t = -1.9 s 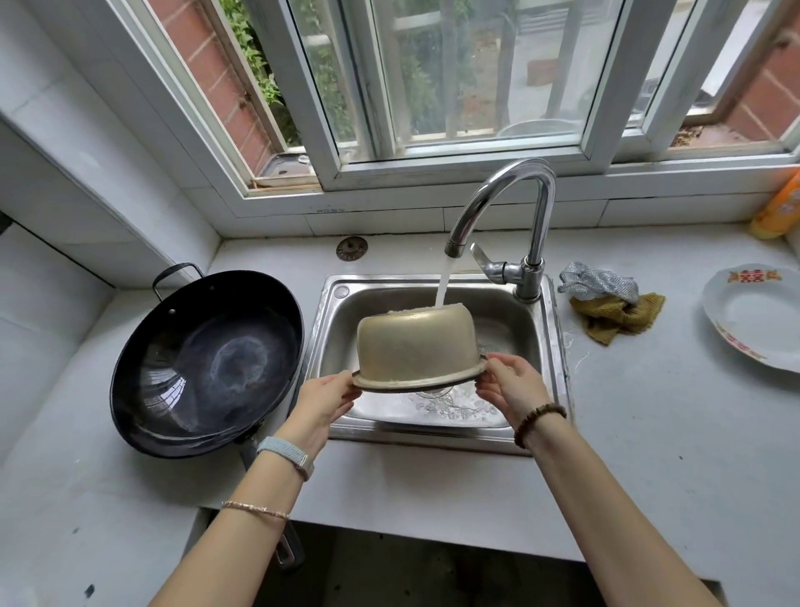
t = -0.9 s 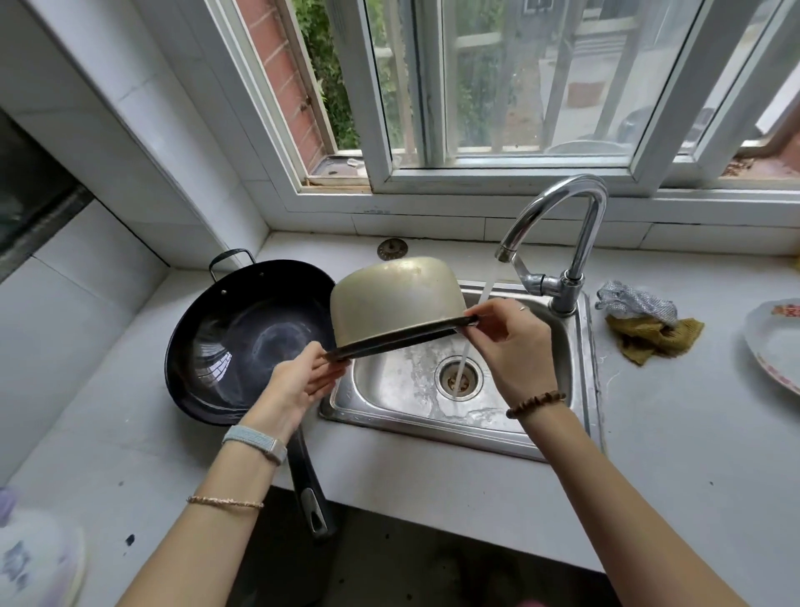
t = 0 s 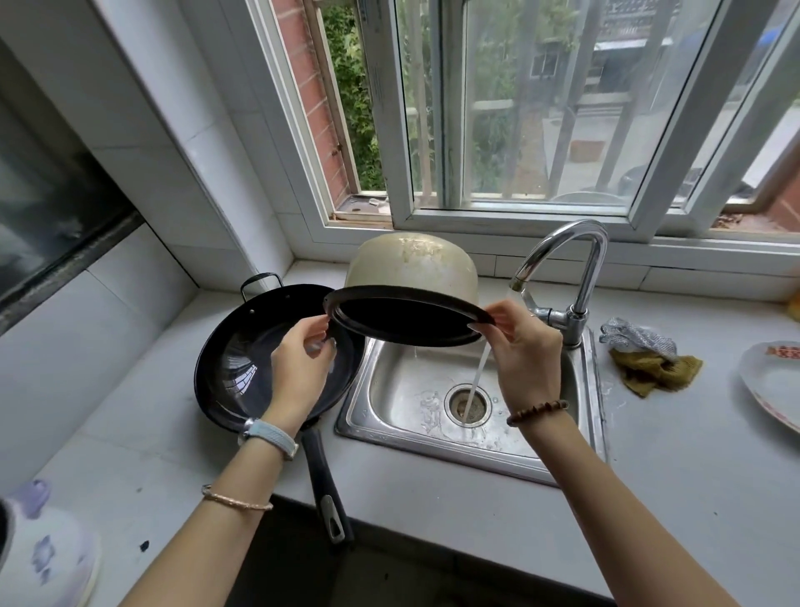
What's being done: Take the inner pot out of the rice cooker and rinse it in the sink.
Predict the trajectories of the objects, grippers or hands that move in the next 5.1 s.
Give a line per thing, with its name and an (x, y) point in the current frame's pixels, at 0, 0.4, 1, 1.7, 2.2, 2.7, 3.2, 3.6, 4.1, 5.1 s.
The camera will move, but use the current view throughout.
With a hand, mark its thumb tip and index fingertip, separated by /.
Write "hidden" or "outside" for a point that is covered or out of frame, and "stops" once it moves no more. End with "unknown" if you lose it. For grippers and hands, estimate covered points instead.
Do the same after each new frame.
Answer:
gold inner pot with black interior: (410, 290) (421, 278) (425, 285) (410, 349) (424, 386) (468, 404) (526, 417) (535, 394) (492, 357) (486, 368)
left hand: (327, 341)/(329, 320) (349, 310)/(338, 308) (359, 326)/(347, 329) (357, 302)/(354, 292) (379, 335)/(375, 337) (425, 359)/(421, 360) (474, 381)/(470, 382) (482, 367)/(478, 361) (440, 336)/(439, 323) (437, 345)/(433, 332)
right hand: (473, 320)/(482, 317) (492, 312)/(500, 308) (497, 319)/(504, 314) (475, 349)/(485, 346) (492, 392)/(491, 396) (537, 407)/(533, 409) (601, 421)/(603, 420) (605, 405)/(608, 398) (554, 376)/(556, 364) (549, 384)/(550, 376)

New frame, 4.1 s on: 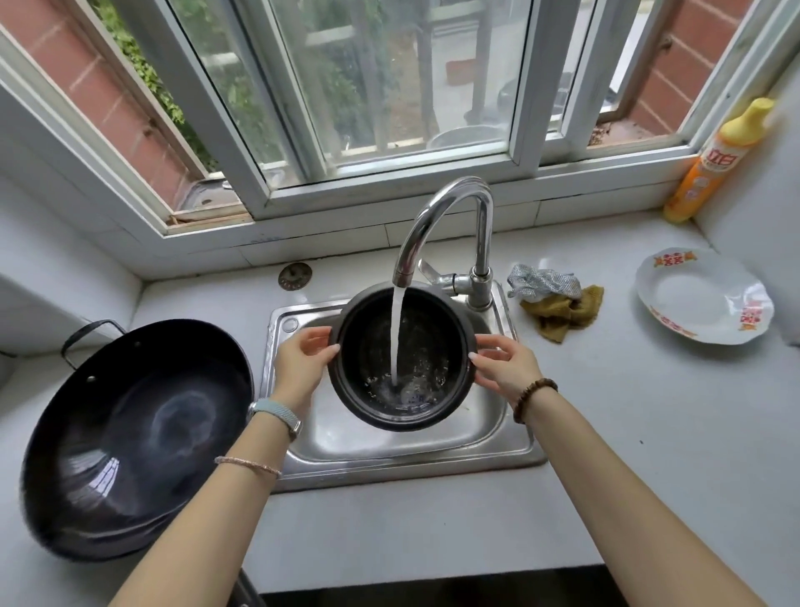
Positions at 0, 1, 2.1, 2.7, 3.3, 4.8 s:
gold inner pot with black interior: (401, 355) (397, 371) (366, 414) (314, 421) (290, 393) (225, 387)
left hand: (336, 348)/(331, 332) (334, 362)/(325, 347) (305, 373)/(296, 366) (289, 350)/(279, 345) (286, 312)/(291, 303) (277, 295)/(266, 305)
right hand: (470, 358)/(470, 342) (467, 370)/(467, 357) (436, 414)/(437, 405) (385, 459)/(388, 452) (351, 448)/(345, 439) (281, 461)/(277, 449)

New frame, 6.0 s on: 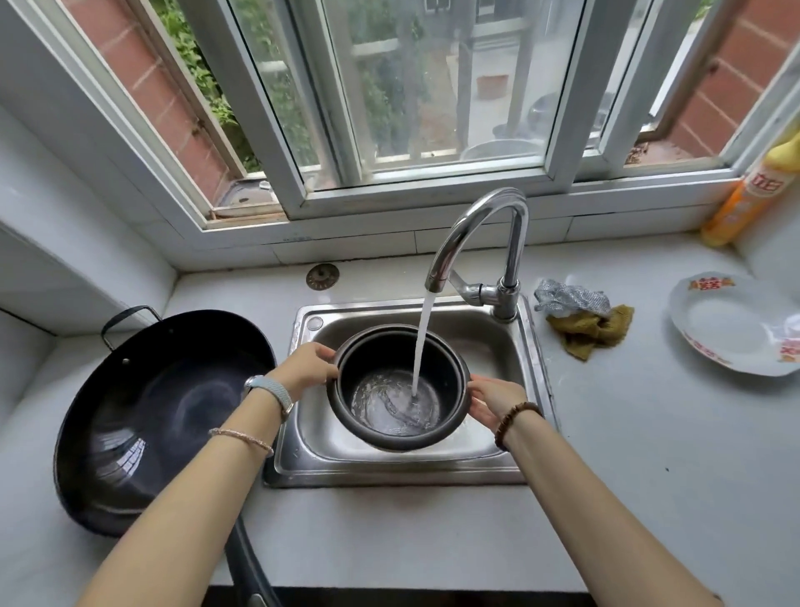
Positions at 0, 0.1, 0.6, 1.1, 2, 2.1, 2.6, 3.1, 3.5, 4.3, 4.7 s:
gold inner pot with black interior: (399, 387) (403, 386) (412, 393) stops
left hand: (333, 376)/(338, 368) (342, 378)/(345, 367) (358, 395)/(356, 379) (363, 404)/(361, 385) (362, 395)/(354, 380) (356, 390)/(351, 372) (356, 396)/(354, 367) (360, 406)/(358, 376) (357, 402)/(355, 375) (360, 408)/(350, 400) (366, 412)/(359, 399)
right hand: (462, 397)/(455, 377) (466, 391)/(459, 374) (465, 383)/(463, 382) (466, 380)/(462, 383) (472, 367)/(474, 363) (472, 361)/(474, 350) (459, 311)/(452, 283) (461, 294)/(440, 273) (475, 283)/(461, 271) (469, 391)/(482, 378) (465, 397)/(473, 381)

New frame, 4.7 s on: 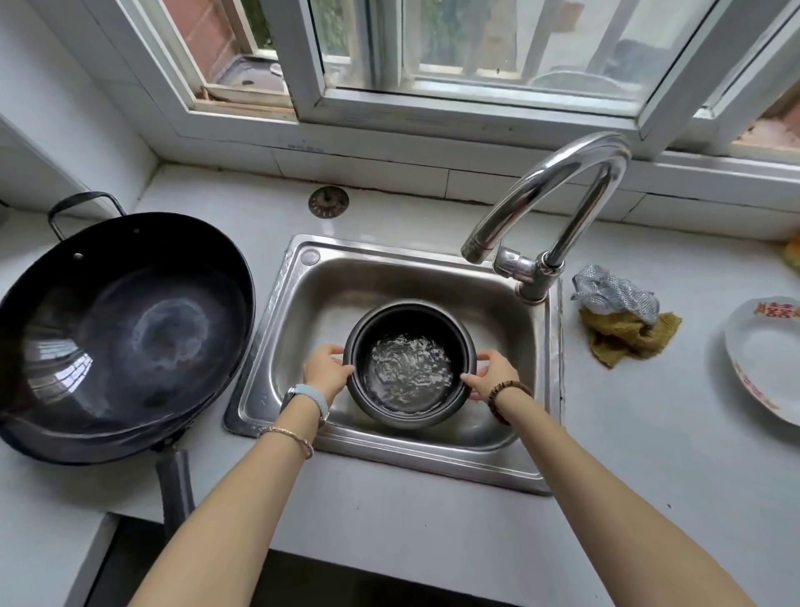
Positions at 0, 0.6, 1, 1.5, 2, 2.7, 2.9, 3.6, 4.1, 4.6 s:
gold inner pot with black interior: (410, 363) (405, 346) (372, 351) (329, 346) (330, 338) (331, 327) (330, 323) (328, 294) (320, 291) (337, 321)
left hand: (352, 371)/(346, 355) (340, 351)/(333, 332) (319, 307)/(305, 292) (322, 264)/(317, 262) (314, 270)/(308, 267) (299, 295)/(298, 274) (281, 315)/(280, 293) (238, 363)/(229, 360) (204, 376)/(188, 379) (228, 389)/(221, 374)
right hand: (464, 378)/(476, 361) (465, 361)/(473, 341) (438, 379)/(442, 374) (392, 412)/(397, 410) (388, 406)/(385, 392) (426, 321)/(435, 299) (414, 319)/(424, 296) (438, 323)/(448, 313) (455, 329)/(462, 314) (468, 343)/(480, 343)

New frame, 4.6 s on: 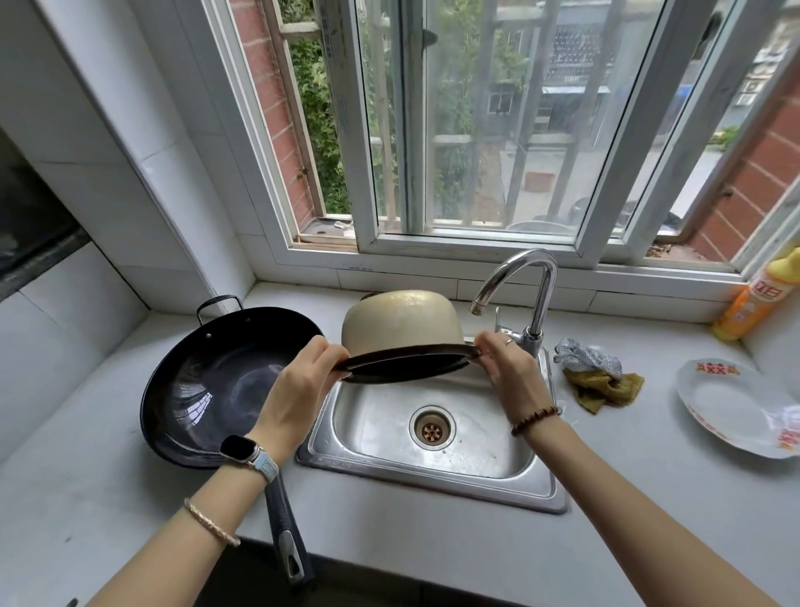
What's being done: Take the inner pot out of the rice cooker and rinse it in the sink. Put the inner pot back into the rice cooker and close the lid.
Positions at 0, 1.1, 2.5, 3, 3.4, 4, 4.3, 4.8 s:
gold inner pot with black interior: (404, 335) (408, 317) (406, 344) (381, 379) (266, 452) outside outside outside
left hand: (346, 371)/(345, 361) (344, 355)/(343, 344) (337, 379)/(331, 365) (294, 390)/(290, 369) (138, 503)/(132, 482) outside outside outside
right hand: (474, 355)/(480, 348) (486, 339)/(491, 333) (475, 334)/(488, 323) (436, 325)/(440, 315) (324, 370)/(327, 356) outside outside outside

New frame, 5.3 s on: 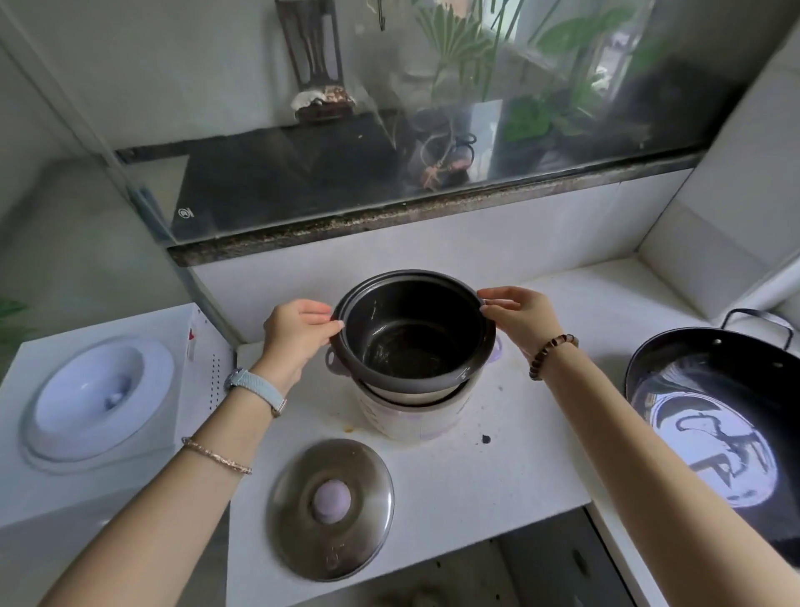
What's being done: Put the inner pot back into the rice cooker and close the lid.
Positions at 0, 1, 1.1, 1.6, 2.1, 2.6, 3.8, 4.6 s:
gold inner pot with black interior: (412, 334) (413, 344) (413, 346) (395, 372) stops
metal lid with purple knob: (331, 508) (331, 508) (331, 508) (331, 508) (331, 508) (331, 504) (402, 330) (410, 337)
left hand: (341, 325)/(329, 310) (345, 343)/(339, 326) (348, 344)/(339, 326) (328, 358)/(318, 339) (245, 495)/(248, 470) (195, 551)/(200, 525) (264, 364)/(272, 345) (279, 375)/(285, 357)
right hand: (482, 313)/(478, 299) (481, 328)/(473, 315) (483, 331)/(475, 318) (466, 338)/(472, 314) (341, 488)/(343, 461) (318, 511)/(323, 491) (401, 310)/(421, 275) (405, 320)/(419, 295)

